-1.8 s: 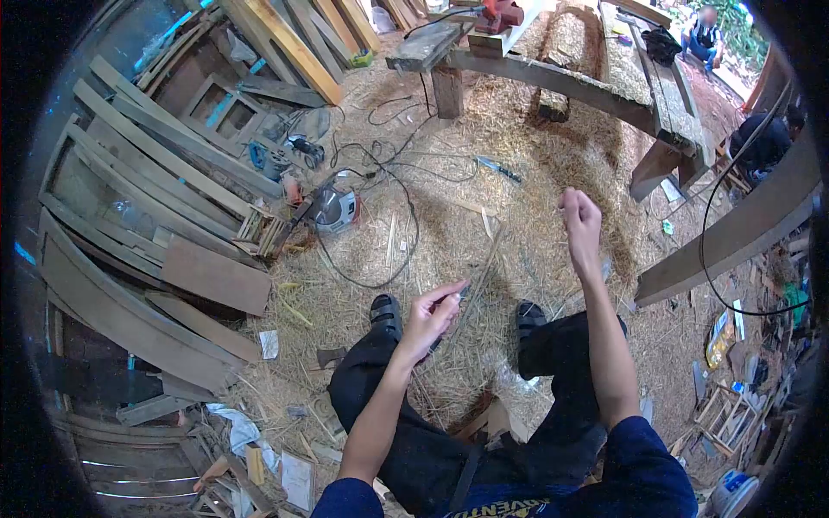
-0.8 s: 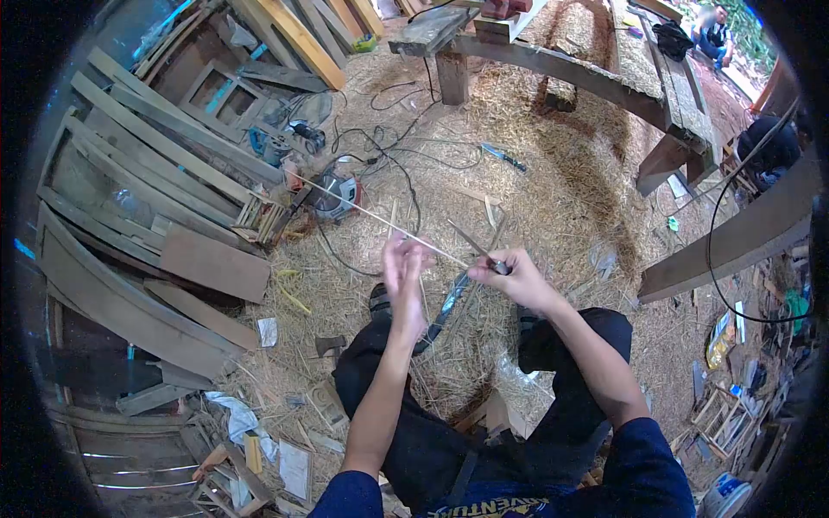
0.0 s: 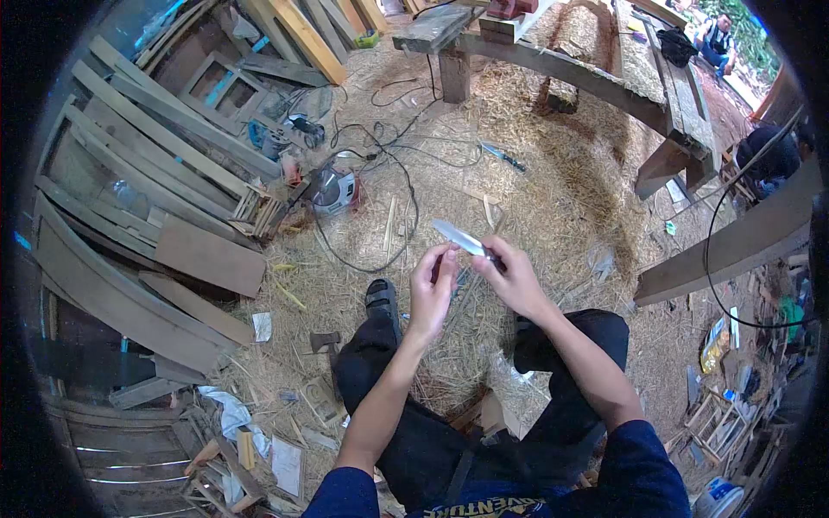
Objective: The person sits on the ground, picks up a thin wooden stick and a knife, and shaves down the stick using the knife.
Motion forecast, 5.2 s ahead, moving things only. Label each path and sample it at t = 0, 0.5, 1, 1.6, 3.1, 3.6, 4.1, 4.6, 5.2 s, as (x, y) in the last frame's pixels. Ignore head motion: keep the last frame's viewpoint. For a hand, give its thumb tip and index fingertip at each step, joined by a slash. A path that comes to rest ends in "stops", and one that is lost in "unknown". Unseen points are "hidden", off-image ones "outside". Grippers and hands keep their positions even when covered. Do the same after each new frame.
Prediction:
knife with broad steel blade and dark handle: (469, 243) (462, 243) (472, 243) (465, 258) (457, 268) (467, 282) (540, 207) (454, 287) (514, 210)
thin wooden stick: (453, 256) (462, 259) (471, 260) (462, 272) (466, 256) (483, 255) (490, 249) (469, 248) (475, 252)
left hand: (450, 253)/(456, 253) (459, 266)/(464, 261) (461, 271)/(467, 258) (456, 280)/(461, 259) (447, 276)/(452, 252) (460, 279)/(469, 259) (460, 298)/(470, 276) (451, 290)/(455, 270) (455, 300)/(461, 283)
right hand: (472, 261)/(476, 249) (476, 247)/(488, 231) (482, 260)/(488, 235) (477, 267)/(488, 240) (469, 278)/(478, 259) (477, 293)/(484, 265) (538, 218)/(545, 206) (462, 297)/(473, 270) (506, 231)/(520, 215)

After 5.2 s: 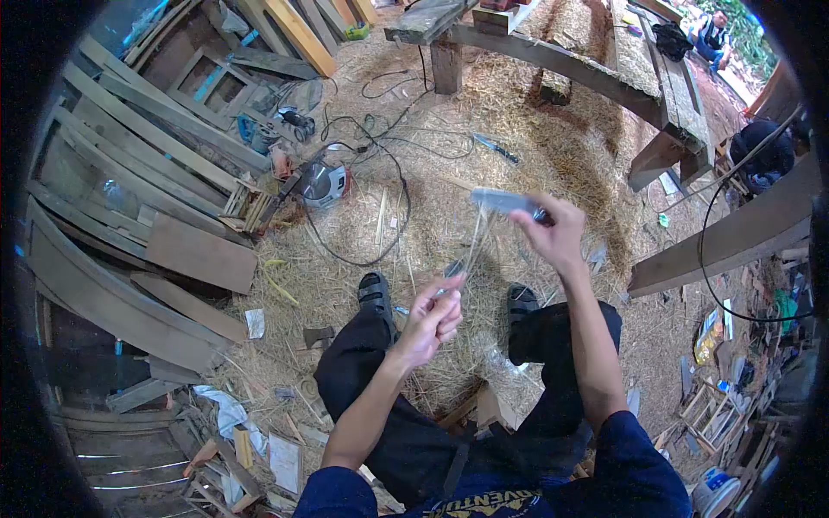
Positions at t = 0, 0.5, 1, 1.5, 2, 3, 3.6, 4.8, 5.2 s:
knife with broad steel blade and dark handle: (510, 203) (463, 244) (486, 218) (468, 241) (465, 235) (584, 157) (453, 255) (464, 266) (514, 210)
thin wooden stick: (471, 246) (467, 258) (468, 246) (474, 258) (470, 254) (487, 265) (460, 238) (477, 240) (462, 236)
left hand: (452, 294)/(457, 277) (452, 288)/(455, 260) (438, 269)/(442, 250) (461, 277)/(468, 260) (464, 265)/(469, 253) (471, 298)/(482, 276) (455, 263)/(458, 242) (462, 270)/(469, 256) (453, 270)/(458, 252)
right hand: (503, 224)/(517, 208) (476, 245)/(492, 225) (491, 236)/(506, 216) (475, 255)/(475, 221) (474, 251)/(468, 226) (569, 192)/(572, 180) (464, 266)/(466, 243) (479, 273)/(477, 249) (520, 221)/(528, 208)

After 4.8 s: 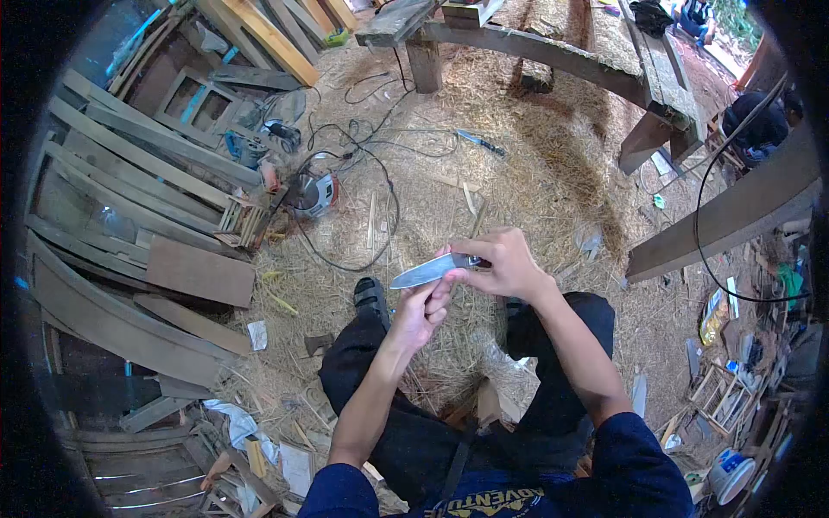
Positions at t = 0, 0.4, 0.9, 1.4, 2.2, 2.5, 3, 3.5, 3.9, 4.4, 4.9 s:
knife with broad steel blade and dark handle: (437, 268) (484, 207) (432, 260) (436, 260) (439, 264) (436, 277) (456, 231) (473, 195) (432, 260) (437, 271) (434, 258)
thin wooden stick: (451, 241) (435, 238) (438, 270) (440, 272) (446, 274) (454, 255) (452, 254) (459, 245) (443, 269) (448, 275) (440, 267)
left hand: (437, 272)/(445, 258) (428, 273)/(433, 254) (427, 276)/(431, 271) (431, 276)/(435, 267) (443, 277)/(448, 264) (444, 281)/(447, 265) (438, 280)/(443, 269) (440, 275)/(442, 256) (433, 271)/(432, 251) (434, 275)/(441, 257) (426, 272)/(433, 257)
right hand: (451, 274)/(448, 250) (490, 218)/(499, 204) (440, 274)/(448, 249) (445, 275)/(456, 251) (450, 276)/(467, 255) (453, 271)/(468, 253) (462, 250)/(480, 230) (478, 215)/(497, 212) (445, 271)/(455, 249) (451, 269)/(462, 247) (444, 270)/(457, 250)

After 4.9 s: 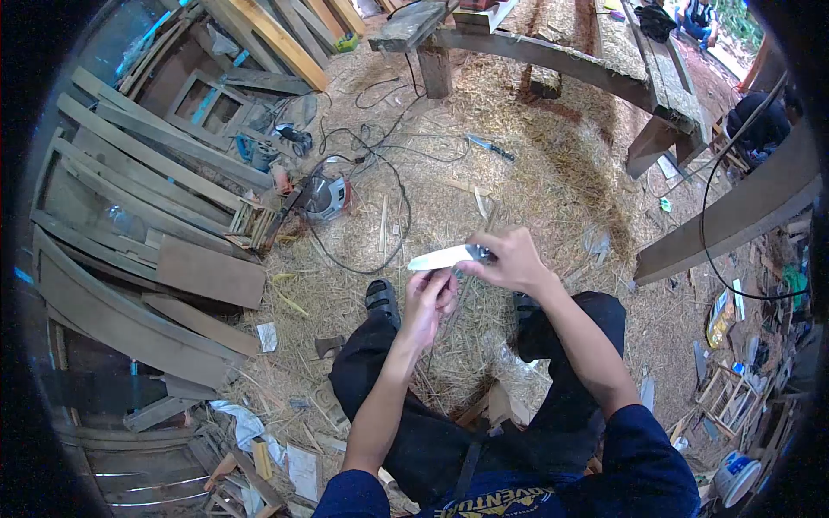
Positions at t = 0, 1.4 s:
knife with broad steel blade and dark handle: (452, 256) (504, 190)
thin wooden stick: (457, 265) (486, 240)
left hand: (444, 270)/(450, 256) (464, 281)/(471, 265)
right hand: (462, 268)/(474, 248) (502, 211)/(515, 209)

